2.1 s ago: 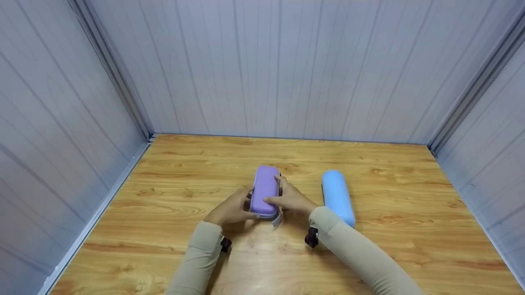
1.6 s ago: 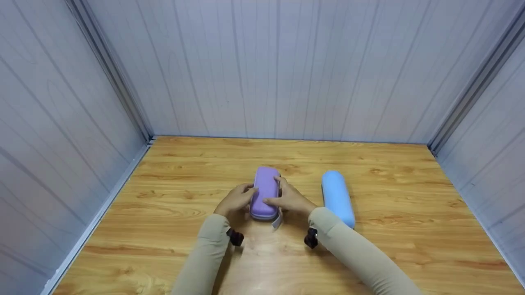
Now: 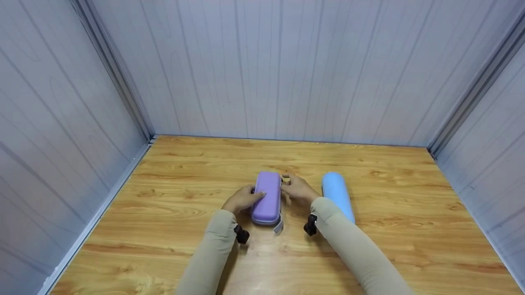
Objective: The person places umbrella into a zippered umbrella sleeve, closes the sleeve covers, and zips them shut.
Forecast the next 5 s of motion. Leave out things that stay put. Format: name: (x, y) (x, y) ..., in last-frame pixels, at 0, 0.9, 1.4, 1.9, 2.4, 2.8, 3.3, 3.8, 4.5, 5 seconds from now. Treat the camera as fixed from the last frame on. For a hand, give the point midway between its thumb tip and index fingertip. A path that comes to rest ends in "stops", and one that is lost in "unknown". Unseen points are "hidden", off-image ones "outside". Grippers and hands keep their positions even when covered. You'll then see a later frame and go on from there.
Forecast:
right hand: (278, 178) (281, 181) (281, 177) (280, 174) (278, 173) (278, 173) (277, 173) (275, 170) (270, 169) (270, 168)

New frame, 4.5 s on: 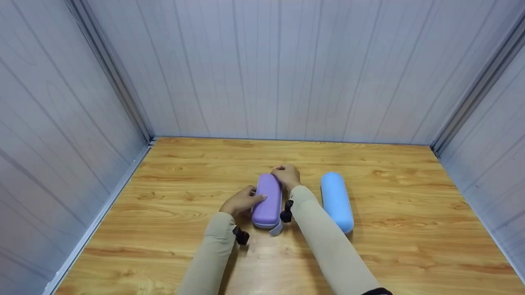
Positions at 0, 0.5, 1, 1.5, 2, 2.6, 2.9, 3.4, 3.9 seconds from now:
left hand: (261, 192) (260, 192) (260, 191) (260, 191) (260, 191) (260, 192) (259, 184) (266, 174) (273, 175)
right hand: (270, 170) (270, 169) (272, 176) (272, 184) (272, 188) stops

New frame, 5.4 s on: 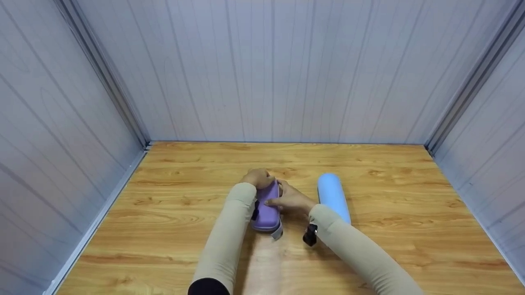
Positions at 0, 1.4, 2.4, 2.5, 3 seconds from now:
left hand: (268, 180) (263, 176) (256, 172) (258, 171) (270, 172)

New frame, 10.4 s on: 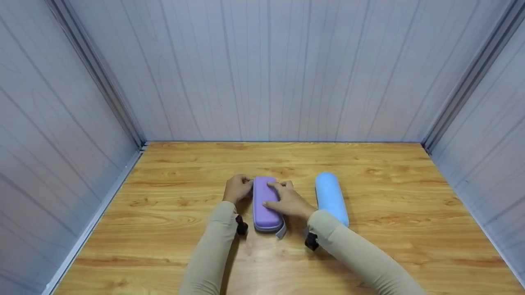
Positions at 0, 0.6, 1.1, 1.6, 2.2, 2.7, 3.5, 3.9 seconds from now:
right hand: (263, 190) (253, 201) (254, 191) (253, 189) (255, 188) (256, 187) (264, 190) (264, 190)

